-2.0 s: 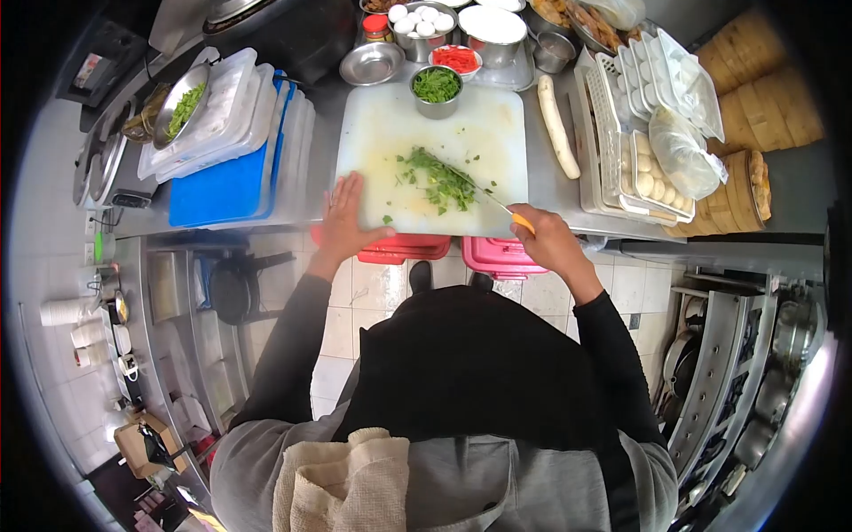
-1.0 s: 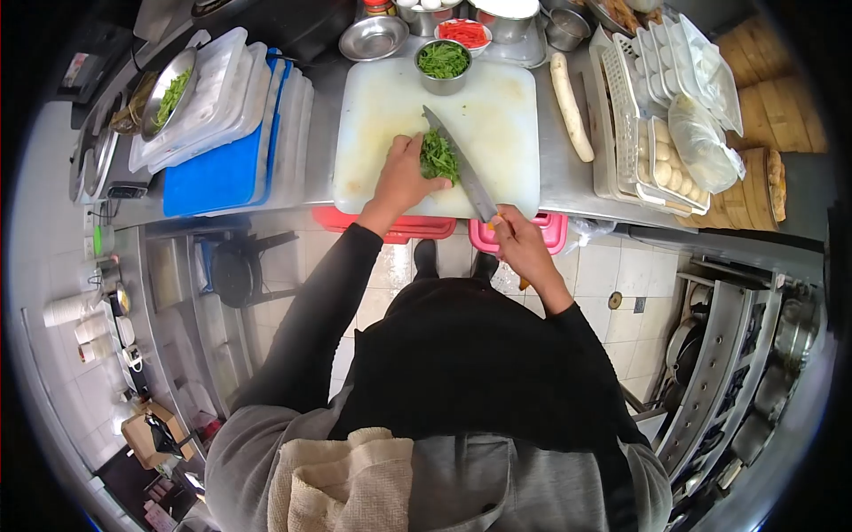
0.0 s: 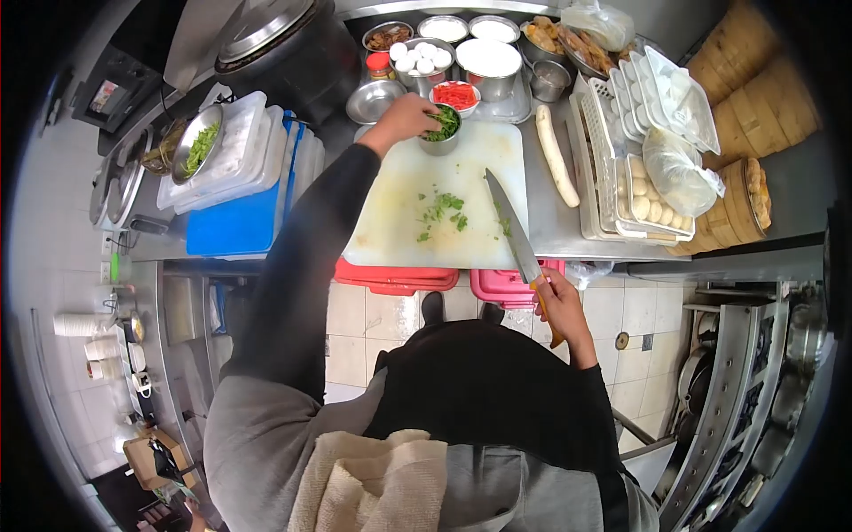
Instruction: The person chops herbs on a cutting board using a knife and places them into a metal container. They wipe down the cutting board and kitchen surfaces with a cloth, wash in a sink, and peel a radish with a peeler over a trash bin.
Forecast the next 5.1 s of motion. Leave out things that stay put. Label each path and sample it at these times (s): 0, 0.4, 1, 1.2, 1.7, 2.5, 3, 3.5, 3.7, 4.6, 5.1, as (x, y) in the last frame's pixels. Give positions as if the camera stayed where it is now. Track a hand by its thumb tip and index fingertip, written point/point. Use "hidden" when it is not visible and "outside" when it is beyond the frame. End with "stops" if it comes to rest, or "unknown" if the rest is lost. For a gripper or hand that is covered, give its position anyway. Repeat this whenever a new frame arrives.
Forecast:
chef's knife with orange handle: (522, 250) (525, 248) (511, 259) (531, 271) (436, 260) (468, 190) (514, 230) (518, 216) (514, 240) (467, 245) (445, 236)
chopped green herbs: (439, 122) (443, 211) (438, 218) (441, 221) (418, 227) (443, 127) (438, 122) stops
left hand: (436, 131)/(434, 119) (435, 126)/(439, 125) (433, 210)/(432, 194) (432, 232)/(432, 210) (435, 248)/(393, 221) (461, 178)/(464, 151) (432, 129)/(435, 112) (441, 175)/(441, 164) (398, 204)/(394, 187) unknown
right hand: (542, 281)/(534, 279) (543, 286)/(539, 276) (539, 280)/(532, 279) (553, 294)/(546, 296) (467, 280)/(464, 286) (495, 190)/(490, 198) (543, 249)/(540, 259) (540, 232)/(532, 238) (542, 255)/(537, 264) (504, 263)/(497, 268) (485, 250)/(478, 256)

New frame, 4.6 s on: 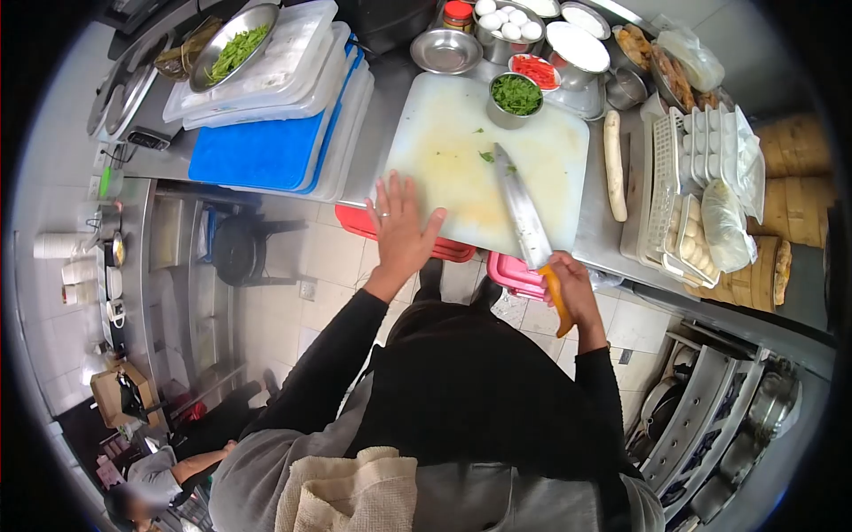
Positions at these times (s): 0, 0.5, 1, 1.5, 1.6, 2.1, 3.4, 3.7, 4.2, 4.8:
chef's knife with orange handle: (534, 239) (516, 223) (489, 218) (542, 198) (546, 196) (518, 200) (483, 135) stops
small round metal container of herbs: (514, 100) (514, 100) (514, 100) (514, 100) (514, 100) (515, 100) (530, 440) (464, 505) outside outside
right hand: (550, 261)/(541, 264) (537, 244)/(527, 248) (513, 235)/(506, 241) (577, 220)/(568, 227) (585, 228)/(575, 235) (551, 241)/(556, 219) (521, 482)/(516, 483) outside outside outside

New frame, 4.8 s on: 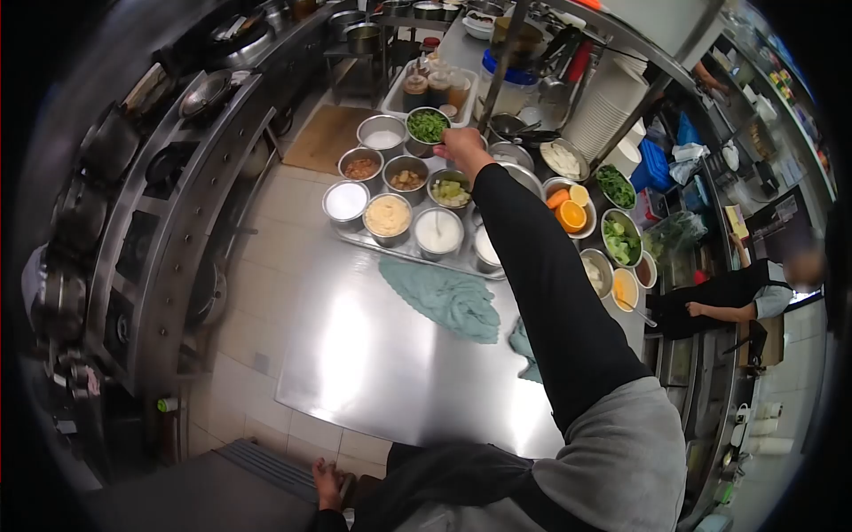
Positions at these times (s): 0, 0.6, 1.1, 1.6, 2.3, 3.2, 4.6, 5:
teal cleaning cloth: (523, 347) (523, 347) (523, 347) (523, 347) (523, 347) (555, 347) outside outside
left hand: (334, 464)/(324, 460) (255, 427)/(249, 427) (522, 354)/(531, 325) (660, 482)/(650, 486) (648, 465)/(642, 473) (570, 394)/(580, 366) outside outside
right hand: (442, 133)/(441, 134) (470, 137)/(472, 142) (580, 466)/(579, 464) (617, 488)/(610, 479) (618, 504)/(626, 496) outside/(568, 529) outside outside

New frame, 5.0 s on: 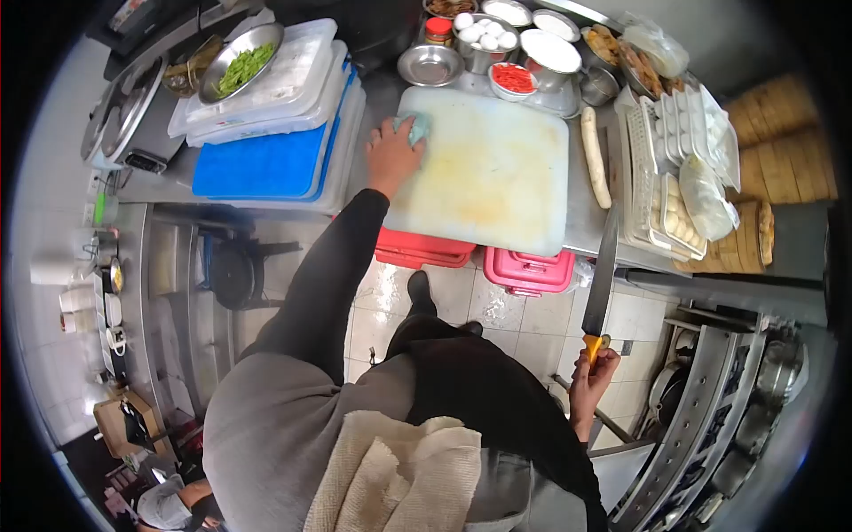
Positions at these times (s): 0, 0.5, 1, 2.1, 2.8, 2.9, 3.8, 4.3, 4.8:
chef's knife with orange handle: (599, 295) (669, 376) (652, 383) (669, 392) (673, 325) (674, 326) (713, 349) (701, 377) (682, 414)
teal cleaning cloth: (411, 129) (557, 301) (437, 105) (383, 312) (353, 297) (319, 348) (566, 296) (559, 113) (585, 205)
left hand: (412, 146)/(406, 118) (556, 283)/(569, 266) (458, 118)/(446, 97) (381, 303)/(394, 291) (351, 277)/(346, 266) (323, 329)/(321, 321) (551, 268)/(570, 263) (559, 131)/(561, 119) (590, 224)/(597, 217)
right hand: (586, 356)/(599, 355) (636, 420)/(644, 420) (621, 425)/(629, 426) (633, 426)/(639, 428) (646, 379)/(656, 374) (647, 377)/(658, 373) (682, 392)/(691, 391) (670, 413)/(678, 414) (656, 438)/(664, 435)

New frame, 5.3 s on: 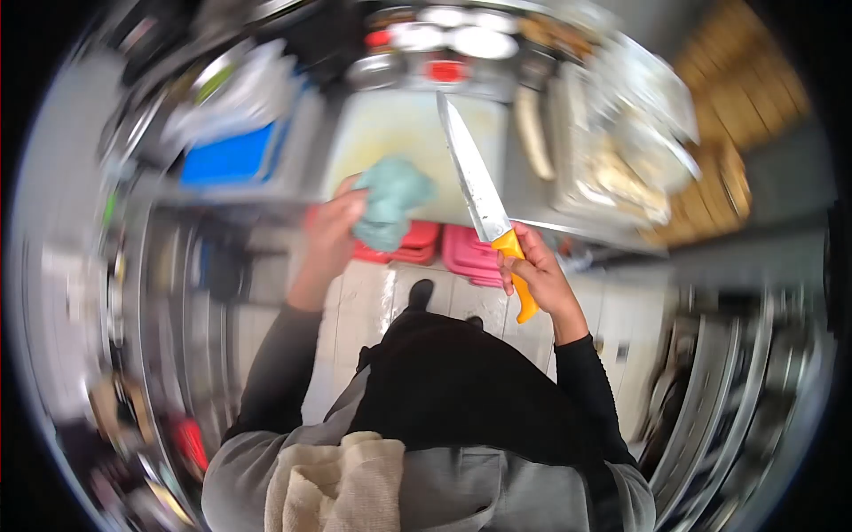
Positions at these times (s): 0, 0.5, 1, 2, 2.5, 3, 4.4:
chef's knife with orange handle: (489, 213) (310, 299) (281, 302) (256, 293) (403, 259) (444, 156) (449, 154)
teal cleaning cloth: (390, 199) (216, 319) (224, 319) (269, 312) (279, 303) (327, 119) hidden
left hand: (373, 210)/(385, 192) (228, 322)/(221, 310) (232, 335)/(229, 320) (263, 329)/(265, 315) (277, 300)/(267, 286) (351, 138)/(336, 123) (405, 137)/(392, 113)
right hand: (506, 265)/(502, 229) (334, 302)/(323, 292) (312, 294)/(294, 292) (300, 293)/(293, 282) (456, 288)/(457, 273) (464, 202)/(471, 182) (511, 326)/(521, 314)

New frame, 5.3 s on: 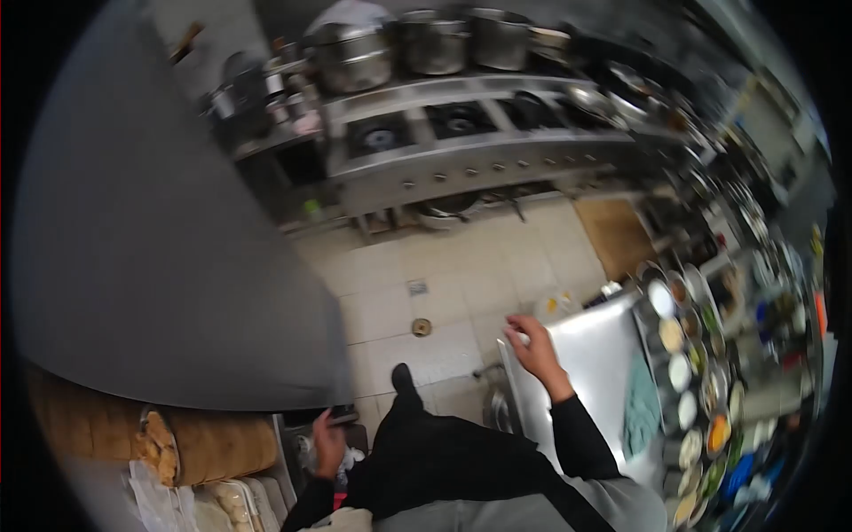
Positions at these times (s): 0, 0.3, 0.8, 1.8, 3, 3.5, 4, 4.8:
pink cleaning cloth: (307, 122) (307, 122) (307, 122) (282, 137) (223, 145) (188, 160) (251, 102) hidden
left hand: (337, 430)/(328, 411) (352, 278)/(346, 255) (330, 245)/(316, 238) (282, 129)/(279, 125) (221, 141)/(217, 142) (193, 153)/(188, 154) (246, 96)/(247, 100) (222, 101)/(226, 98)
right hand: (509, 329)/(511, 319) (461, 296)/(464, 287) (457, 210)/(458, 206) (415, 152)/(416, 150) (279, 132)/(289, 113) (275, 132)/(291, 114) (239, 113)/(244, 105) (227, 110)/(229, 108)

